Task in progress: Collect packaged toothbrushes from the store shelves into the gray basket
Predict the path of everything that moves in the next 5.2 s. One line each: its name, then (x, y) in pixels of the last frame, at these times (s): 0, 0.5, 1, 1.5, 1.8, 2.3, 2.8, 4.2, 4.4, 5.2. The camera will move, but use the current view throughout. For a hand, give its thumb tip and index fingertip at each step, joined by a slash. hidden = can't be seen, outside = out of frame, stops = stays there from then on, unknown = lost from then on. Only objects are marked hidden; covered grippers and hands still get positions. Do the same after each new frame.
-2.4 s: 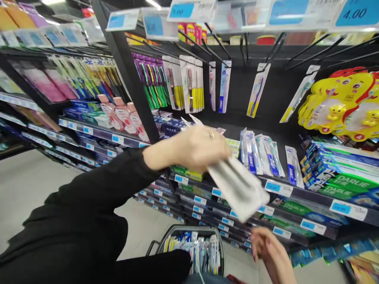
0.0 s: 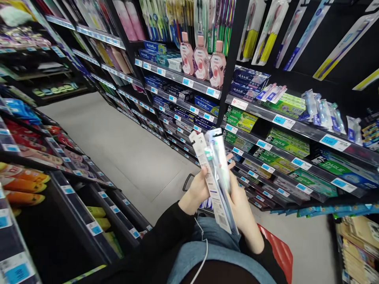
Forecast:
bunch of white toothbrush packs: (211, 180) (210, 181) (208, 186) (194, 182) (196, 170) (233, 172) (247, 158) (233, 159) (214, 155) (222, 159)
blue and white toothbrush pack: (221, 175) (222, 178) (263, 166) (369, 92) (358, 117) hidden hidden hidden hidden hidden
teal toothbrush pack: hidden hidden hidden hidden hidden hidden (258, 148) (303, 94) (289, 109) (241, 156)
left hand: (206, 166)/(221, 162) (211, 169)/(225, 160) (203, 169)/(217, 161) (188, 169)/(200, 163) (191, 161)/(200, 156) (235, 158)/(237, 154) (249, 144)/(250, 149) (229, 147)/(231, 148) (209, 148)/(215, 148) (233, 155)/(226, 155)
right hand: (221, 187)/(223, 168) (227, 187)/(225, 194) (268, 172)/(263, 175) outside (376, 108)/(372, 104) (361, 105)/(351, 103) (262, 165)/(261, 149) (311, 92)/(306, 91) unknown

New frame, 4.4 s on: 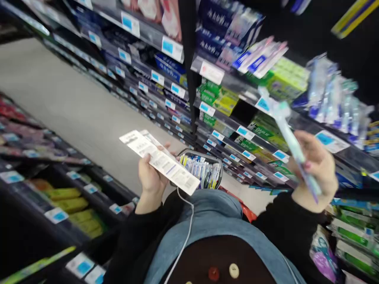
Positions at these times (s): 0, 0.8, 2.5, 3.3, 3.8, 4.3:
bunch of white toothbrush packs: (160, 162) (177, 164) (170, 179) (184, 166) (159, 180) (167, 198)
teal toothbrush pack: (277, 96) (205, 158) hidden hidden hidden hidden
light blue toothbrush pack: hidden hidden hidden (203, 161) (210, 175) (204, 176)
left hand: (150, 153)/(162, 152) (190, 161)/(186, 155) (177, 172)/(177, 166) (185, 170)/(186, 166) (162, 181)/(162, 181) (170, 198)/(170, 201)

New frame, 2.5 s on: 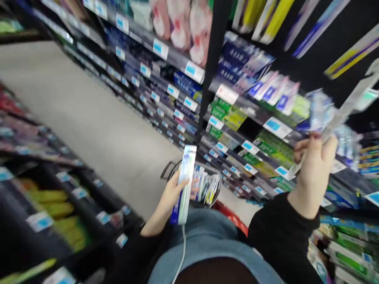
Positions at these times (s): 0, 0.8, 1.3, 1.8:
bunch of white toothbrush packs: (184, 185) (196, 174) (163, 186) (167, 207)
light blue toothbrush pack: hidden (213, 170) (212, 185) (204, 186)
left hand: (192, 179)/(189, 173) (197, 177)/(197, 174) (167, 188)/(166, 188) (170, 207)/(170, 210)

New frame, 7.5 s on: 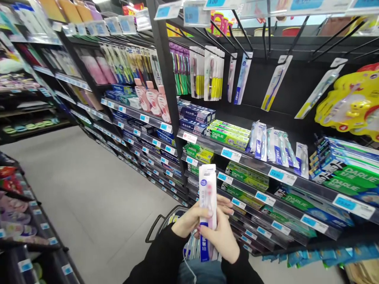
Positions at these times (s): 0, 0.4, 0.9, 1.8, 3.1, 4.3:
bunch of pink toothbrush packs: (208, 213) (192, 212) (185, 216) (195, 213) (191, 209) (168, 222)
blue toothbrush pack: (254, 138) (254, 138) (257, 132) (210, 203) (204, 201) (185, 210)
blue toothbrush pack: hidden hidden hidden (263, 136) (209, 185) (190, 203)
clear blue toothbrush pack: hidden hidden hidden hidden (255, 137) (261, 128)
left hand: (212, 216)/(225, 203) (198, 209)/(202, 199) (187, 206)/(193, 193) (195, 206)/(205, 193) (190, 203)/(200, 189) (163, 215)/(179, 196)
right hand: (200, 226)/(201, 203) (250, 157)/(251, 164) (258, 131)/(267, 132) (260, 145)/(268, 143) (217, 197)/(212, 182) (266, 140)/(266, 143)

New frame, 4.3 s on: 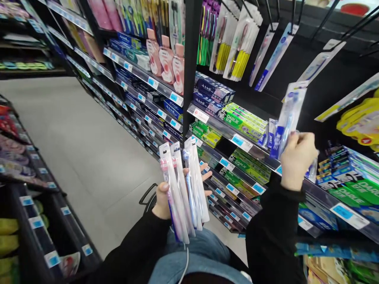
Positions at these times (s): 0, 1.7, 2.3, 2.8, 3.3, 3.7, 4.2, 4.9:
bunch of pink toothbrush packs: (175, 193) (177, 207) (183, 200) (185, 201) (176, 202) (178, 211) (176, 209) (174, 212)
blue toothbrush pack: (192, 185) (191, 201) (201, 199) (203, 201) (194, 206) (196, 210) (194, 205) (191, 209)
clear blue toothbrush pack: (288, 120) (203, 192) (210, 189) (211, 194) (204, 198) (204, 200) (203, 199) (200, 202)
white and blue toothbrush pack: hidden (287, 128) (219, 177) (216, 192) (210, 195) (211, 196) (210, 194) (208, 195)
pair of white toothbrush packs: hidden hidden (273, 138) (273, 138) (273, 133) (273, 133) (275, 134) (271, 130)
left hand: (171, 186)/(188, 170) (168, 199)/(186, 182) (177, 200)/(196, 181) (180, 203)/(203, 171) (171, 206)/(198, 175) (174, 210)/(199, 179) (172, 206)/(196, 178) (171, 211)/(197, 185)
right hand: (289, 135)/(286, 138) (287, 131)/(298, 128) (218, 185)/(221, 173) (239, 169)/(234, 168) (267, 135)/(272, 135) (269, 132)/(273, 131) (265, 136)/(268, 134) (267, 137)/(276, 132)

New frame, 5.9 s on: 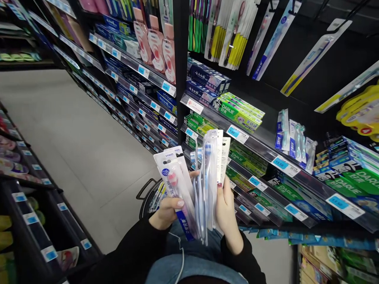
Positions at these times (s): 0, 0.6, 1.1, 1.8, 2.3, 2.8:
bunch of pink toothbrush packs: (179, 194) (187, 198) (190, 203) (188, 206) (185, 206) (173, 205)
blue toothbrush pack: (200, 197) (208, 199) (203, 198) (201, 202) (199, 198) (190, 200)
pair of white toothbrush packs: (222, 170) (217, 175) (210, 187) (213, 181) (211, 191) (202, 195)
left hand: (186, 205)/(204, 177) (190, 209)/(207, 186) (189, 209)/(208, 189) (187, 211)/(208, 191) (179, 206)/(195, 194) (168, 206)/(186, 190)
right hand: (220, 183)/(217, 171) (214, 187)/(211, 172) (204, 197)/(206, 176) (209, 193)/(222, 172) (270, 156)/(270, 150) (279, 119)/(287, 118)

